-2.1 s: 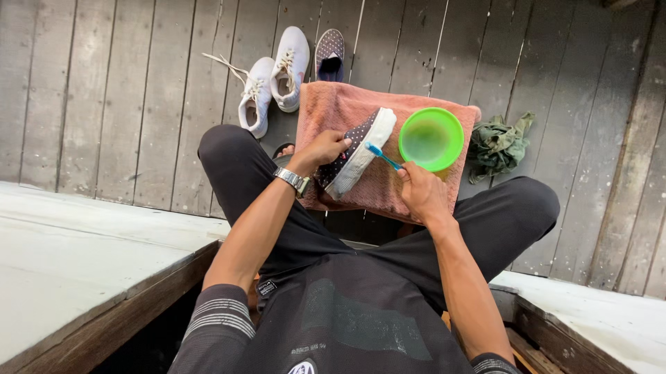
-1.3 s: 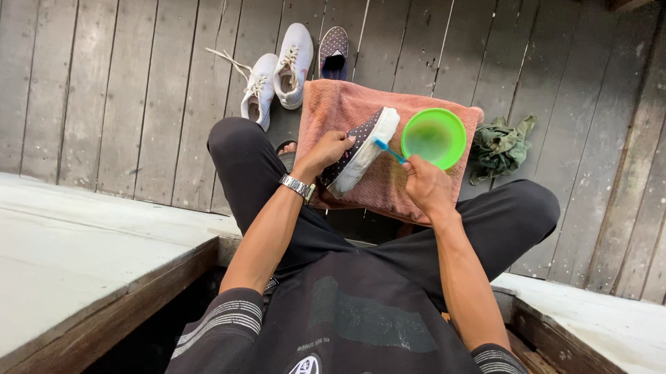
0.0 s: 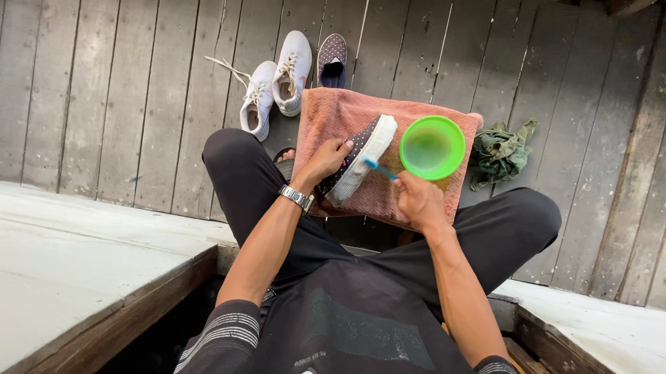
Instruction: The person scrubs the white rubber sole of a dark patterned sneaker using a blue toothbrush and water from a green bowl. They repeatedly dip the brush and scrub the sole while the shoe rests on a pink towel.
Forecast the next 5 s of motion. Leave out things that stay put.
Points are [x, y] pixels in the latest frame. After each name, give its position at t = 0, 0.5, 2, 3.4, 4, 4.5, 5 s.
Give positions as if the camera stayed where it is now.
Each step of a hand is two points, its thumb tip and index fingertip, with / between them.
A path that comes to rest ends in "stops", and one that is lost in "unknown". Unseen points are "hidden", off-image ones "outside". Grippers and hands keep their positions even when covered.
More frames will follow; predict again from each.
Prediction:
blue toothbrush: [383, 171] [389, 167] [374, 181] [389, 169] [381, 178] [360, 199] [374, 183]
right hand: [395, 181]/[400, 184] [402, 175]/[406, 181] [390, 188]/[394, 190] [402, 180]/[404, 181] [397, 190]/[399, 193] [376, 208]/[378, 209] [388, 194]/[391, 199]

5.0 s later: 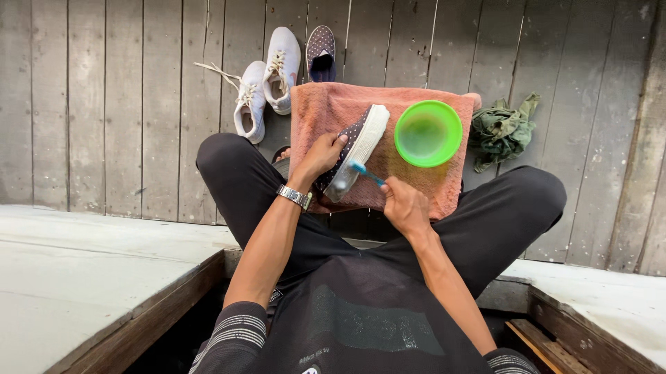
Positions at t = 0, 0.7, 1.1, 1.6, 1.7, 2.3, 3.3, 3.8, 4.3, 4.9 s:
dark polka-dot sneaker with white sole: [354, 152] [355, 148] [353, 139] [353, 139] [353, 138] [356, 140] [354, 137] [353, 139] [354, 138] [355, 149]
blue toothbrush: [369, 176] [367, 178] [366, 178] [372, 171] [364, 183] [364, 185] [359, 200] [366, 182] [368, 175] [368, 175]
right hand: [384, 185]/[388, 190] [383, 187]/[386, 190] [383, 185]/[386, 188] [386, 179]/[390, 183] [383, 188]/[387, 193] [382, 189]/[382, 193] [377, 201]/[381, 204] [382, 188]/[386, 192] [388, 178]/[389, 185] [386, 180]/[387, 183]

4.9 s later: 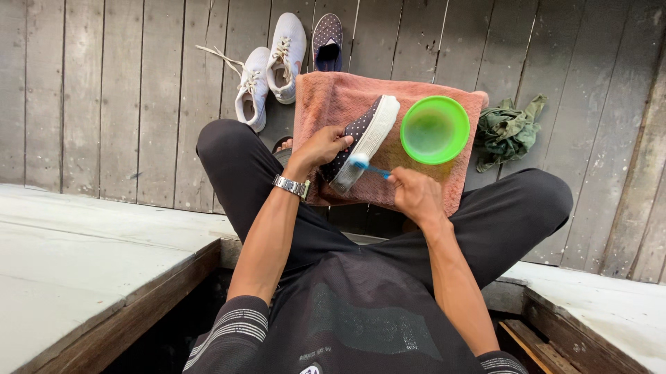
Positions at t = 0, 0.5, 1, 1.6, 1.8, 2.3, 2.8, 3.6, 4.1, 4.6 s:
blue toothbrush: [374, 169] [370, 174] [388, 154] [389, 153] [376, 164] [401, 138] [386, 154] [400, 141] [403, 132] [404, 133]
right hand: [392, 175]/[392, 179] [390, 180]/[389, 184] [403, 161]/[407, 165] [407, 159]/[407, 167] [397, 170]/[398, 174] [416, 147]/[419, 155] [404, 157]/[405, 165] [416, 149]/[416, 157] [418, 144]/[420, 152] [421, 144]/[422, 151]

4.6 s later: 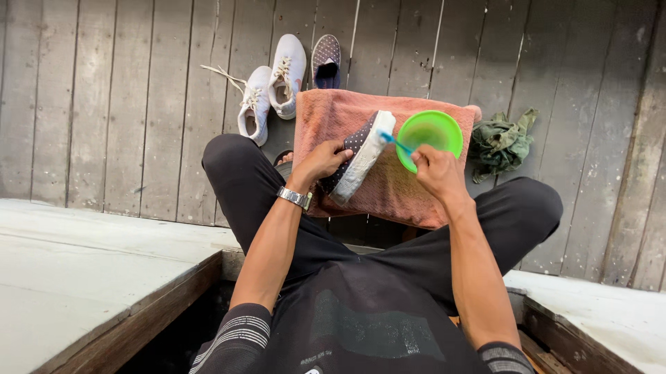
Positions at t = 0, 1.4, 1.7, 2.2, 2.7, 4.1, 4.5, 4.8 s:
blue toothbrush: [399, 144] [394, 147] [393, 151] [395, 150] [389, 161] [382, 171] [368, 185] [368, 191]
right hand: [416, 154]/[417, 161] [409, 157]/[412, 165] [409, 160]/[412, 168] [412, 160]/[415, 167] [404, 172]/[408, 177] [399, 178]/[401, 184] [386, 193]/[387, 195] [383, 197]/[385, 201]

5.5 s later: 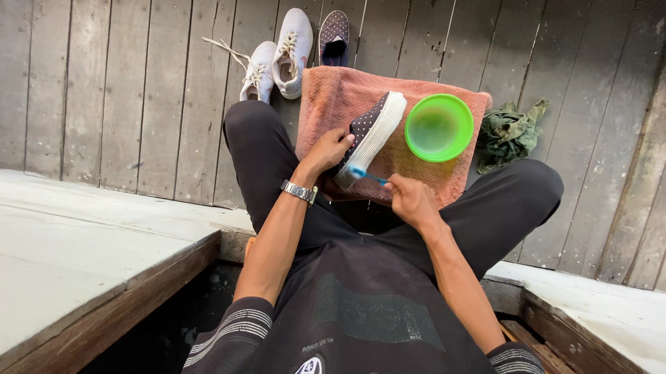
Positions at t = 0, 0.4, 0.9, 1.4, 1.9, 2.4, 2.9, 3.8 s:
blue toothbrush: [370, 177] [380, 167] [364, 186] [386, 163] [364, 184] [372, 175] [373, 172] [390, 149]
right hand: [387, 184]/[390, 188] [396, 180]/[398, 184] [378, 194]/[383, 198] [399, 177]/[400, 179] [379, 192]/[383, 197] [388, 184]/[391, 190] [390, 182]/[390, 185] [409, 156]/[407, 169]

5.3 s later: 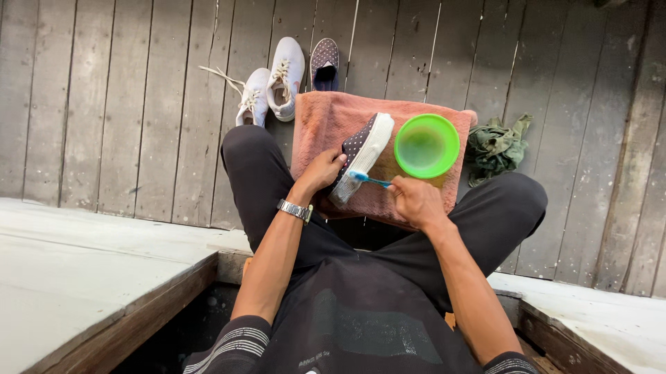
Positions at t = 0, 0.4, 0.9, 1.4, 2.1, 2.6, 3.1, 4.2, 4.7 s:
blue toothbrush: [374, 181] [385, 165] [392, 153] [383, 167] [386, 164] [367, 185] [378, 173] [363, 197] [366, 196]
right hand: [390, 187]/[393, 189] [404, 170]/[404, 175] [407, 159]/[411, 168] [400, 173]/[404, 179] [399, 176]/[403, 178] [383, 194]/[386, 195] [394, 184]/[396, 185] [378, 206]/[383, 211] [380, 205]/[385, 210]

